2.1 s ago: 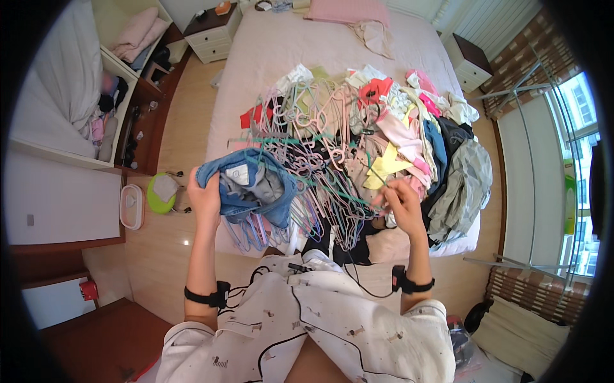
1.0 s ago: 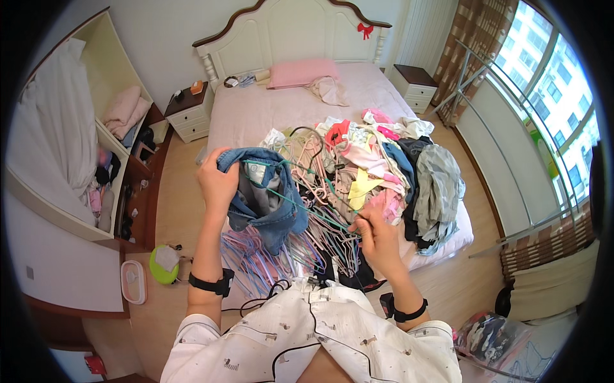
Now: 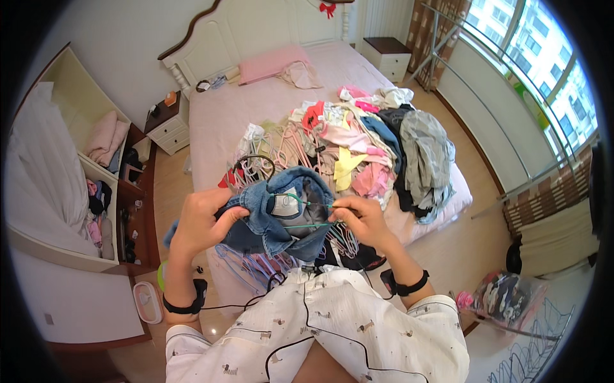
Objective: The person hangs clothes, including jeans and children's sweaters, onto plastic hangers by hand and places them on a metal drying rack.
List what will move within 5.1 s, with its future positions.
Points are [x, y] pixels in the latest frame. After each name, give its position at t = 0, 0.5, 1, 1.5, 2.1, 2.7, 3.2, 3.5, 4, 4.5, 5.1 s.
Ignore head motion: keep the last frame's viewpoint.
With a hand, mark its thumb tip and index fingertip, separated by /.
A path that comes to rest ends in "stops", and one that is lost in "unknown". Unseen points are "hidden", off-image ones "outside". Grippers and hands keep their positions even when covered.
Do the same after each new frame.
small blue denim jacket: [278, 215] [264, 218] [273, 209] [275, 193] [259, 196] [325, 185] [349, 178] [382, 228] [447, 285] [505, 217] [528, 171]
green hanger with dark hook: [288, 206] [286, 200] [280, 188] [272, 177] [252, 191] [326, 167] [353, 170] [385, 212] [453, 254] [512, 196] [528, 161]
left hand: [247, 215]/[236, 205] [234, 213]/[224, 213] [224, 207]/[219, 202] [228, 186]/[218, 190] [214, 200]/[209, 197] [293, 175]/[284, 176] [305, 170]/[305, 177] [340, 225]/[338, 222] [428, 280]/[423, 277] [510, 192]/[509, 189] [523, 159]/[523, 155]
right hand: [337, 212]/[335, 208] [316, 204]/[315, 196] [349, 170]/[348, 163] [353, 169]/[354, 161] [321, 184]/[318, 156] [365, 159]/[369, 148] [396, 168]/[398, 151] [437, 213]/[442, 197] [495, 271]/[501, 258] [533, 231]/[532, 225] [542, 188]/[541, 187]

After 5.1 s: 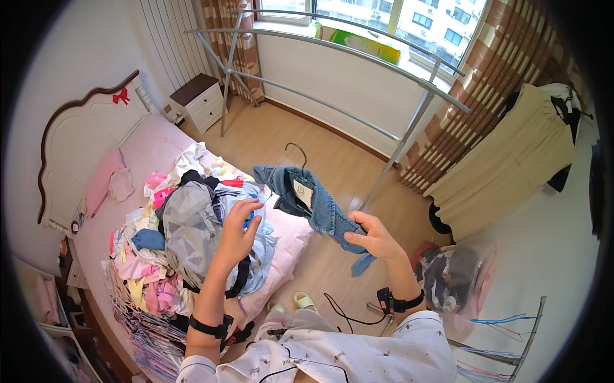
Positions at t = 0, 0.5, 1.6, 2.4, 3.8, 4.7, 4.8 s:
small blue denim jacket: [312, 206] [290, 221] [375, 115] [456, 198] stops
green hanger with dark hook: [305, 187] [282, 174] [385, 82] [388, 90] [388, 90] hidden hidden
metal drying rack: [326, 86] [326, 86] [326, 86] [351, 95] [380, 137] [301, 121] [301, 121]
left hand: [260, 219]/[261, 207] [268, 168]/[258, 165] [362, 65]/[358, 62] [340, 40]/[343, 44] [441, 136]/[444, 127] [233, 236]/[235, 230] [218, 250]/[220, 244]
right hand: [344, 235]/[344, 231] [341, 215]/[337, 212] [392, 93]/[392, 88] [422, 105]/[424, 111] [494, 187]/[497, 189] [323, 177]/[319, 166] [283, 195]/[275, 187]

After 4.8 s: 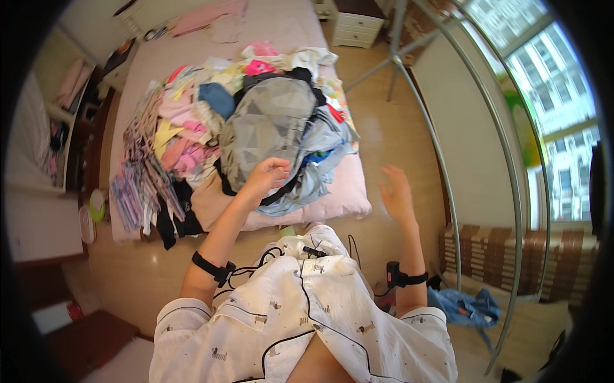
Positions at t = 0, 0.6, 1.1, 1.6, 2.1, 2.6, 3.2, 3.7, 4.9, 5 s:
blue knitted sweater vest: [217, 99] [217, 99] [222, 97] [152, 122] [130, 154] [138, 161] [159, 138] [198, 141] [185, 136] [185, 136]
left hand: [283, 169]/[288, 164] [214, 165]/[217, 163] [189, 165]/[194, 163] [151, 143]/[148, 133] [120, 132]/[128, 128] [120, 174]/[120, 171] [117, 113]/[122, 113] [141, 173]/[145, 173] [149, 167]/[153, 168] [150, 165]/[155, 166]
right hand: [382, 182]/[384, 170] [233, 126]/[229, 117] [233, 116]/[233, 116] [164, 94]/[164, 95] [121, 147]/[128, 124] [143, 153]/[146, 148] [172, 94]/[182, 86] [216, 146]/[229, 140] [157, 202]/[158, 201] [158, 206]/[160, 204]

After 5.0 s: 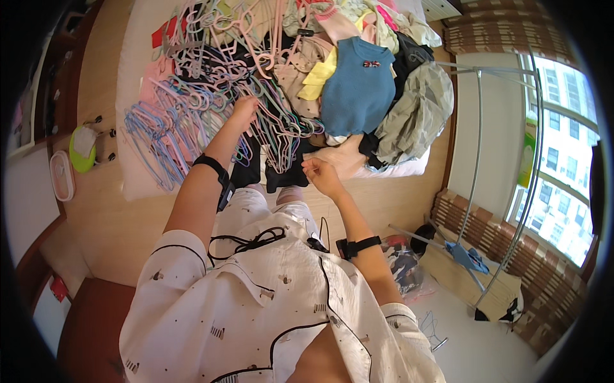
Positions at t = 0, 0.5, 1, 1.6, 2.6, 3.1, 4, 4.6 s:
blue knitted sweater vest: [357, 87] [357, 87] [357, 87] [357, 87] [368, 77] [387, 89] [416, 109] [456, 146]
thin grey hanger: [276, 120] [270, 129] [300, 130] [377, 160] [386, 145] [392, 138] [429, 151] [436, 156]
left hand: [256, 98]/[255, 98] [233, 94]/[243, 92] [234, 99]/[244, 99] [356, 119]/[352, 117] [352, 95]/[348, 87] [373, 103]/[373, 94] [444, 87]/[438, 81] [473, 131]/[494, 130]
right hand: [306, 169]/[304, 166] [296, 160]/[296, 146] [347, 141]/[337, 141] [407, 192]/[398, 188] [411, 181]/[401, 177] [416, 166]/[406, 161] [427, 196]/[430, 187] [436, 182]/[435, 171]

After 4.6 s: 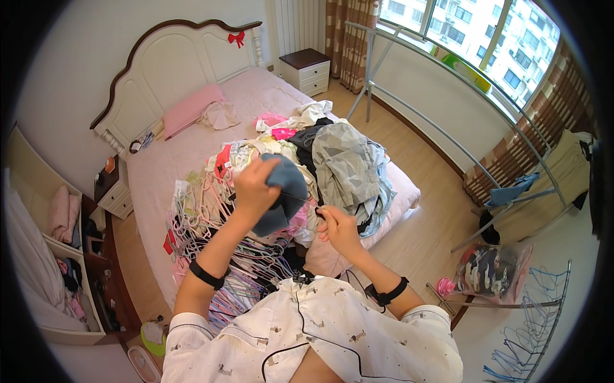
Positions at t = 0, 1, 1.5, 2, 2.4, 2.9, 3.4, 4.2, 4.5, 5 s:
blue knitted sweater vest: [281, 194] [288, 205] [294, 205] [304, 221] [295, 200] [295, 207] [285, 210] [293, 211] [305, 195] [284, 207]
thin grey hanger: [305, 204] [309, 197] [314, 206] [285, 197] [252, 191] [240, 193] [249, 200] [267, 189] [279, 175] [286, 180]
left hand: [275, 179]/[279, 163] [285, 179]/[289, 172] [277, 172]/[272, 178] [304, 203]/[289, 215] [256, 184]/[259, 200] [202, 174]/[217, 192] [238, 175]/[244, 191] [249, 191]/[246, 188] [267, 175]/[266, 174] [225, 180]/[226, 186]
right hand: [324, 215]/[320, 210] [339, 212]/[332, 209] [341, 210]/[332, 210] [315, 207]/[307, 203] [318, 187]/[320, 170] [363, 221]/[362, 208] [323, 208]/[321, 196] [327, 203]/[328, 199] [336, 199]/[337, 194] [344, 201]/[339, 191]

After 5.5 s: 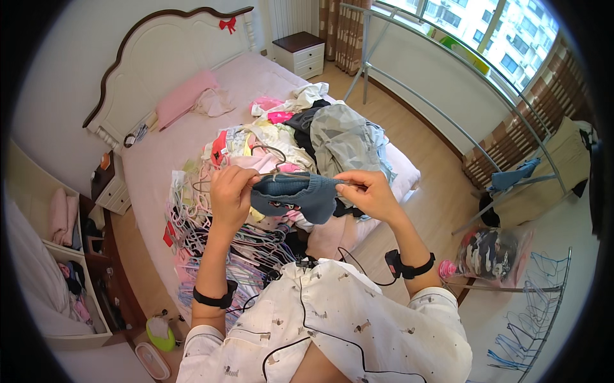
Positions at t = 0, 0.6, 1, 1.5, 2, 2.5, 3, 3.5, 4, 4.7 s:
blue knitted sweater vest: [294, 195] [329, 191] [429, 181] [497, 130] [491, 133] stops
thin grey hanger: [274, 174] [327, 150] [460, 141] [503, 119] [499, 113] hidden hidden hidden hidden hidden
cream striped garment: [282, 143] [282, 143] [282, 143] [282, 143] [282, 143] [282, 143] [284, 150] [284, 157] [285, 216] [305, 206]
left hand: [255, 178]/[255, 175] [303, 141]/[304, 139] [384, 148]/[387, 143] [430, 123]/[431, 122] [413, 126]/[412, 126] [362, 169]/[359, 170] [293, 218]/[292, 218] [284, 213]/[278, 202] [263, 190]/[265, 190] [289, 217]/[262, 193]
right hand: [341, 187]/[336, 181] [406, 201]/[391, 207] [484, 196]/[476, 193] [506, 139]/[501, 136] [496, 130]/[495, 130] [390, 153]/[389, 148] [306, 176]/[306, 171] [300, 189]/[300, 193] [303, 219]/[291, 197] [320, 174]/[309, 174]

